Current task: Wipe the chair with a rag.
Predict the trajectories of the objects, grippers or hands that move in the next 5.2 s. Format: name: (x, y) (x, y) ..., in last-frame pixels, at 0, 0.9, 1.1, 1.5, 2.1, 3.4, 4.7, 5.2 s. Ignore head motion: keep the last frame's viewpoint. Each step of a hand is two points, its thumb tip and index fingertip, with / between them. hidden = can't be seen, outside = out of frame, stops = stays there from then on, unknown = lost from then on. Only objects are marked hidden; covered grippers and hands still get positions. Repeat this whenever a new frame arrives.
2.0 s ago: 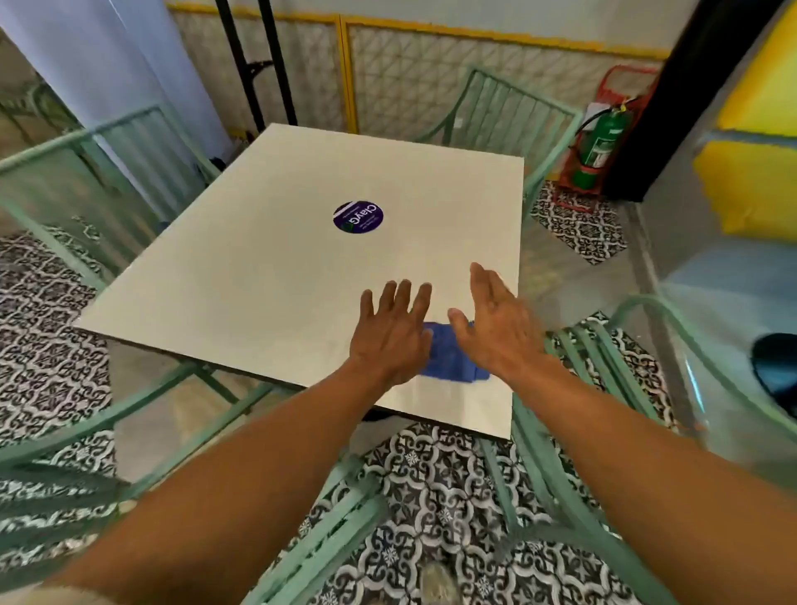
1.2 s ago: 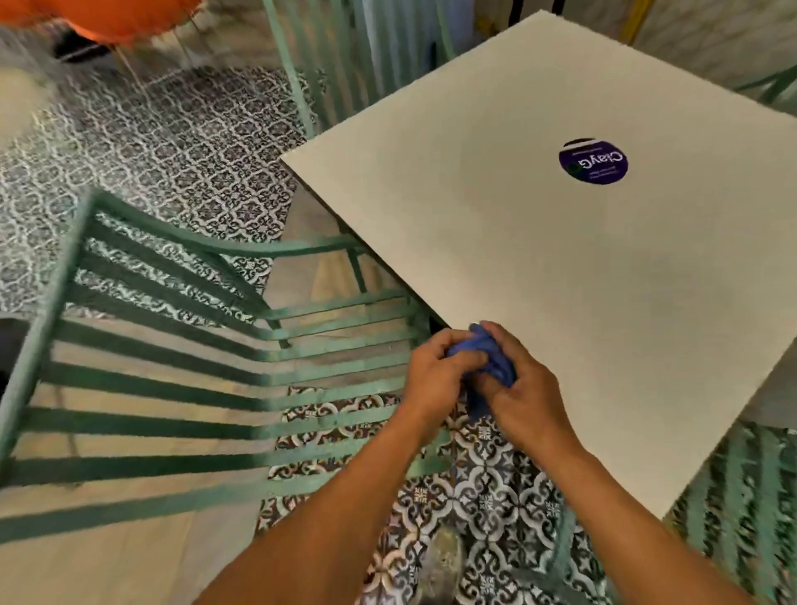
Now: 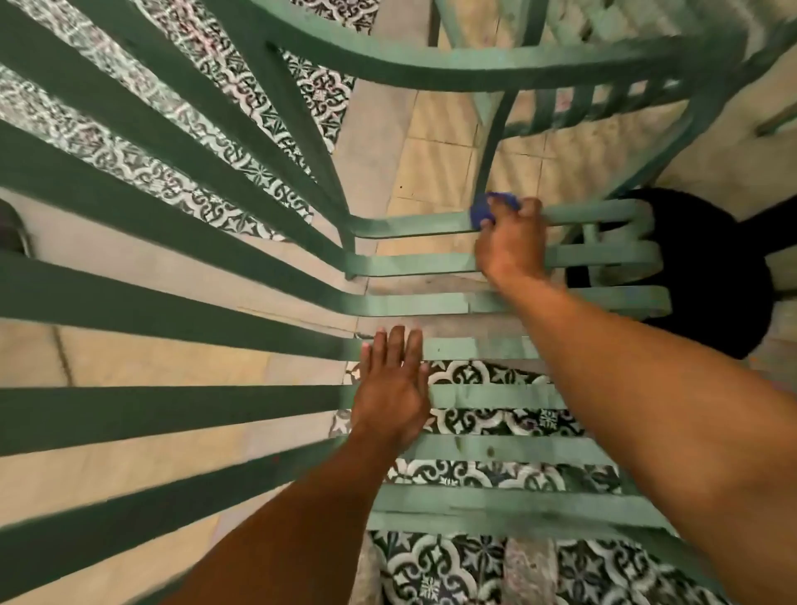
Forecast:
blue rag: (491, 208) (439, 286) (417, 294) (589, 335) (686, 413) (659, 464) (521, 261) (370, 288)
left hand: (426, 361)/(415, 322) (427, 370)/(413, 327) (422, 364)/(407, 324) (409, 361)/(392, 325) (411, 361)/(390, 325) (411, 360)/(393, 323) (411, 358)/(394, 321) (412, 367)/(399, 325)
right hand: (485, 230)/(485, 211) (423, 309)/(427, 288) (430, 323)/(430, 297) (560, 343)/(564, 327) (660, 411)/(675, 384) (673, 498)/(664, 459) (527, 272)/(533, 252) (372, 311)/(365, 293)

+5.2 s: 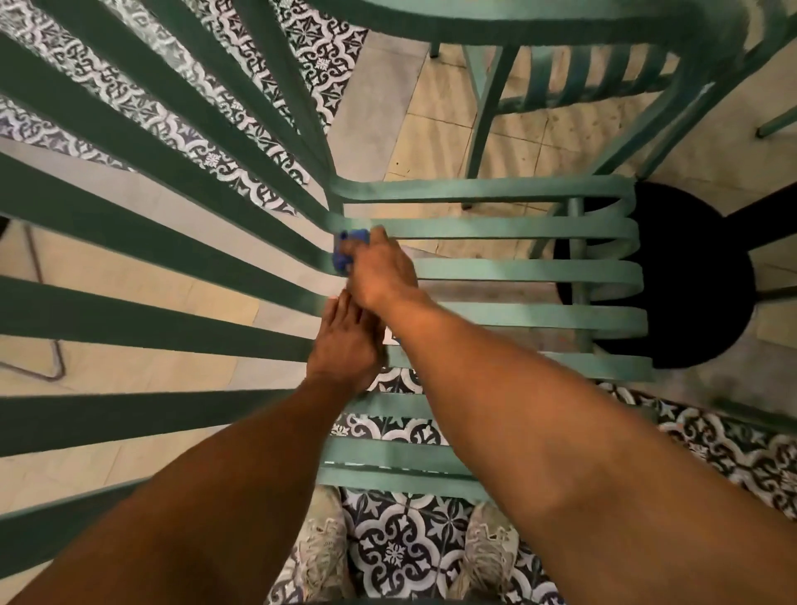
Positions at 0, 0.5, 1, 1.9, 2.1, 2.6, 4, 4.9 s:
blue rag: (349, 248) (572, 418) hidden hidden hidden hidden outside outside
left hand: (385, 329)/(375, 288) (519, 428)/(504, 355) unknown
right hand: (349, 271)/(344, 254) (617, 478)/(635, 412) unknown

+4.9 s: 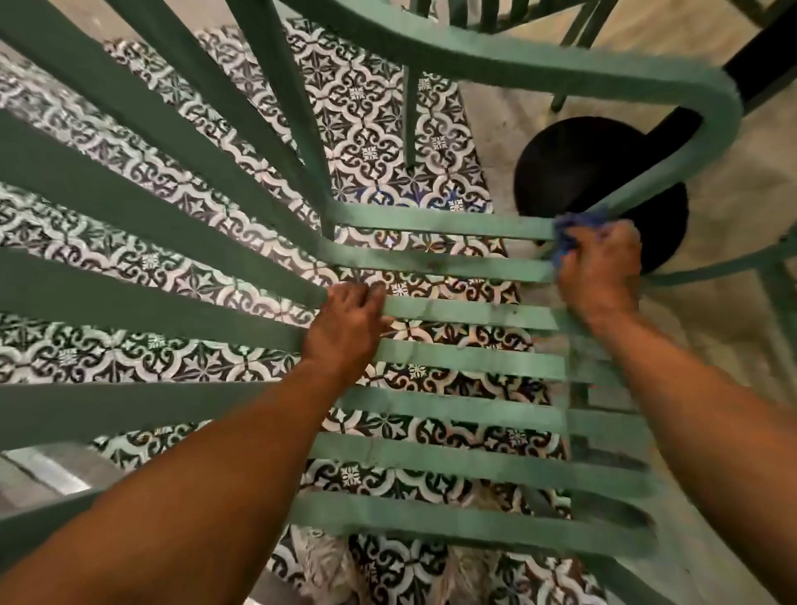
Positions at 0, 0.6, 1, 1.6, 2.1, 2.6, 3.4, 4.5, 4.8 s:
blue rag: (572, 233) (425, 252) (445, 306) (562, 369) (572, 405) (327, 456) (467, 489) (360, 285) (522, 265)
left hand: (387, 314)/(378, 280) (384, 310)/(366, 279) (379, 317)/(372, 281) (378, 312)/(366, 278) (382, 314)/(369, 283) (382, 316)/(369, 281) (382, 313)/(368, 278) (370, 316)/(368, 284) (379, 313)/(366, 273)
right hand: (582, 251)/(578, 228) (452, 284)/(454, 252) (426, 321)/(428, 300) (497, 379)/(503, 348) (575, 439)/(581, 389) (368, 493)/(357, 444) (509, 522)/(501, 482) (360, 284)/(370, 281) (548, 284)/(551, 253)

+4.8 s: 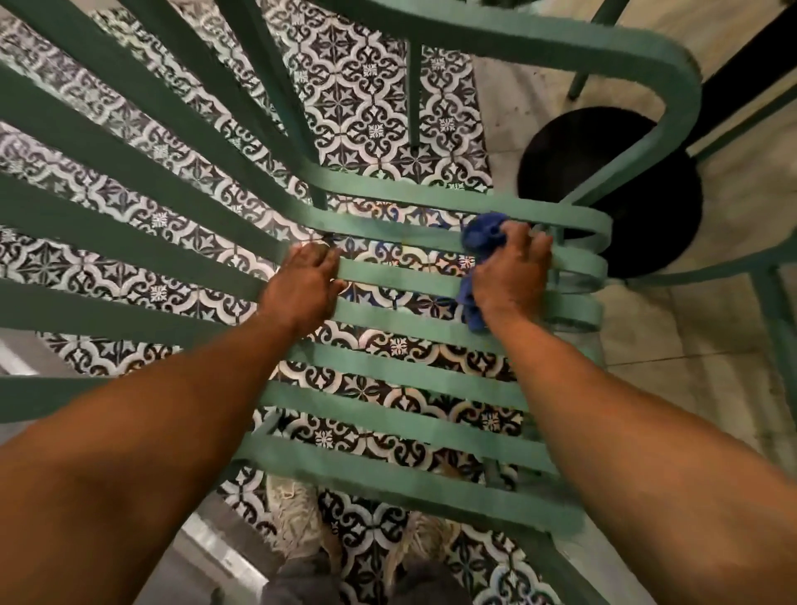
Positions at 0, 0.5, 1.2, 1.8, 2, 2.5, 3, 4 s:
blue rag: (482, 241) (514, 390) hidden hidden hidden hidden hidden hidden
left hand: (342, 277)/(335, 237) (457, 371)/(453, 310) unknown
right hand: (505, 261)/(512, 230) (527, 412)/(524, 381) unknown

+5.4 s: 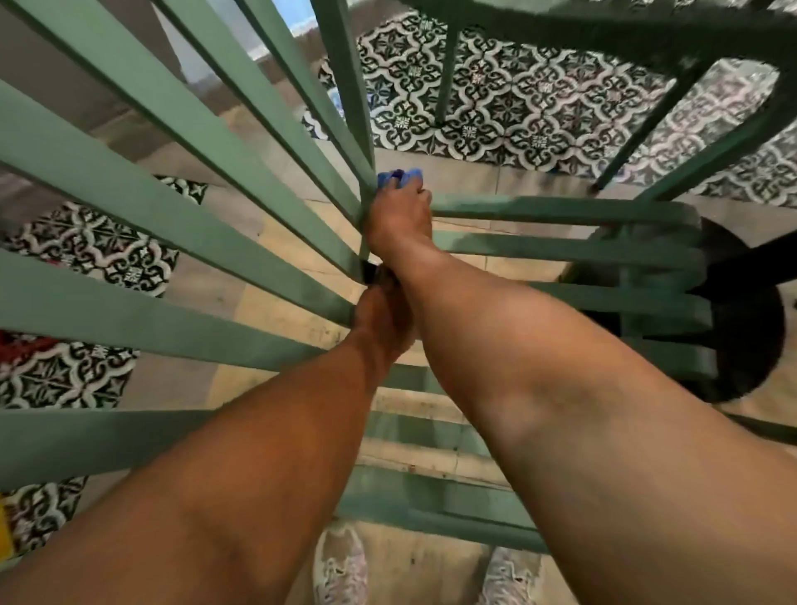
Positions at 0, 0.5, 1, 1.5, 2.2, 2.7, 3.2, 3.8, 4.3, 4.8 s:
blue rag: (397, 178) (570, 235) (704, 302) (482, 295) (496, 355) (398, 379) (556, 490) (693, 556) (501, 443) (369, 402)
right hand: (390, 213)/(394, 187) (561, 258)/(577, 231) (681, 327)/(707, 319) (473, 313)/(478, 279) (519, 380)/(538, 339) (335, 408)/(352, 361) (526, 500)/(524, 474) (647, 541)/(645, 512) (510, 473)/(521, 417) (387, 400)/(392, 355)

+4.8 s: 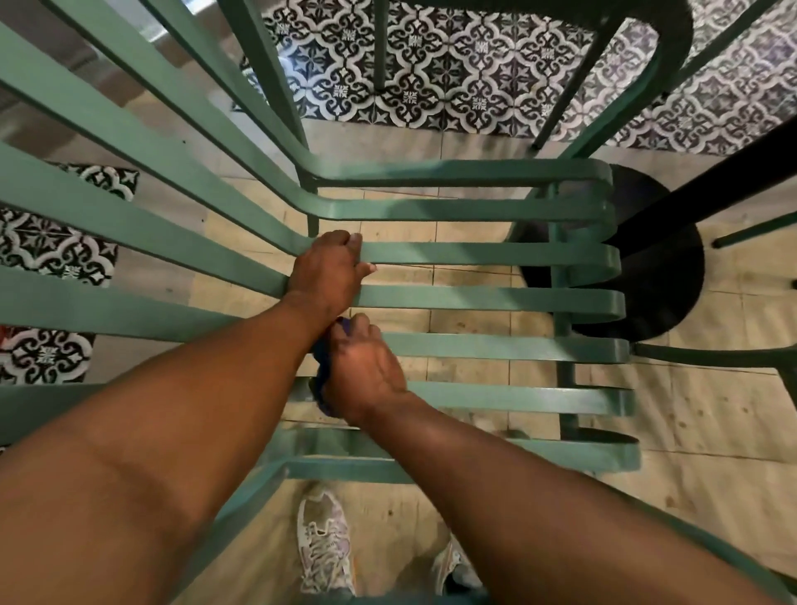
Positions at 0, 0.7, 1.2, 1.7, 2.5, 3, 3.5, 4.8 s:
blue rag: (321, 365) (361, 241) (426, 235) (474, 340) hidden hidden hidden hidden
left hand: (372, 259)/(356, 233) (360, 256)/(351, 245) (368, 260)/(357, 235) (440, 328)/(419, 272) unknown
right hand: (338, 361)/(340, 320) (360, 246)/(362, 215) (414, 228)/(427, 199) (469, 346)/(476, 307) unknown

